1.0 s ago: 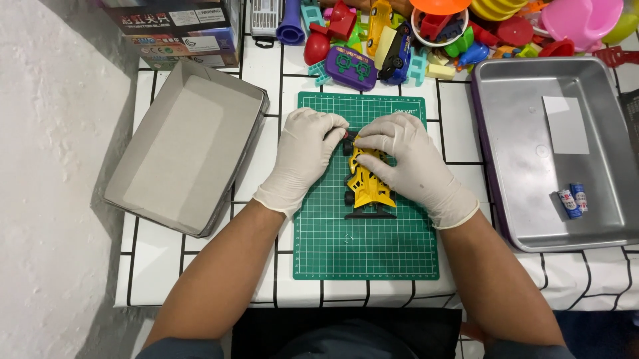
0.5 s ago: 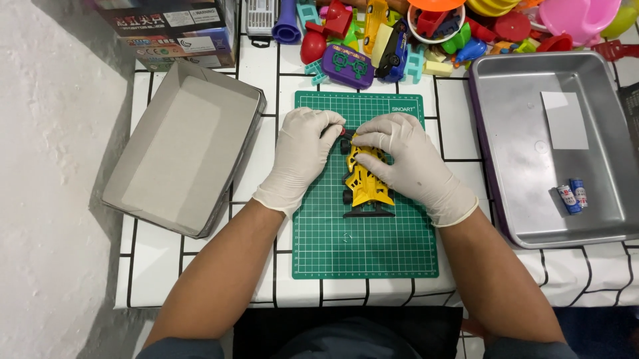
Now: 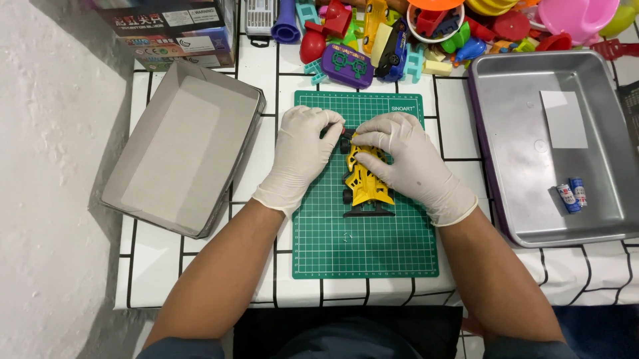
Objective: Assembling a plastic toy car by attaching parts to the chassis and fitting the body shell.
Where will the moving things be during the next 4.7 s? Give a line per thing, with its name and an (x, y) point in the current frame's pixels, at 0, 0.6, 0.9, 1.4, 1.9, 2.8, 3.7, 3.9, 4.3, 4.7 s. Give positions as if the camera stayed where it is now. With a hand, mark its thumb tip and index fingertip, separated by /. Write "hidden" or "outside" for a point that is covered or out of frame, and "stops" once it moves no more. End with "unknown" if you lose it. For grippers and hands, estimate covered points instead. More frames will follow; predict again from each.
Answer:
yellow toy car with black chassis: (368, 173) (368, 173) (369, 172) (369, 173) (369, 172) (370, 174) (369, 174) (368, 173) (363, 177) (362, 202)
small red guide roller: (343, 131) (344, 132) (344, 132) (345, 133) (343, 129) (346, 131) (343, 132) (344, 131) (344, 131) (344, 158)
left hand: (344, 123)/(340, 129) (338, 139)/(351, 130) (343, 138)/(353, 135) (343, 134)/(342, 133) (338, 127)/(342, 127) (347, 135)/(348, 130) (342, 138)/(346, 125) (335, 130)/(345, 124) (335, 132)/(345, 121) (332, 127)/(344, 120)
right hand: (355, 156)/(355, 144) (357, 157)/(355, 144) (356, 157)/(354, 144) (358, 156)/(356, 144) (358, 155)/(356, 143) (358, 156)/(356, 142) (359, 155)/(357, 142) (359, 153)/(357, 140) (366, 160)/(362, 151) (358, 242)/(354, 235)

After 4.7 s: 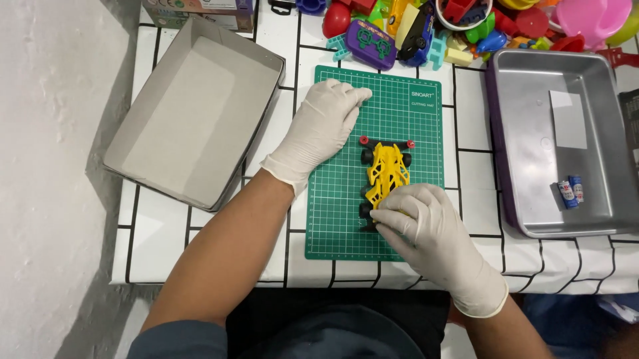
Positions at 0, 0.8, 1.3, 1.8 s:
yellow toy car with black chassis: (386, 183) (387, 160) (388, 151) (387, 148)
small red guide roller: (363, 140) (366, 117) (367, 109) (367, 106)
left hand: (357, 106)/(368, 100) (358, 107)/(370, 99) (358, 108)/(370, 100) (348, 95)/(360, 89)
right hand: (379, 224)/(377, 216) (372, 225)/(371, 223) (368, 220)/(370, 198) (365, 217)/(366, 219)

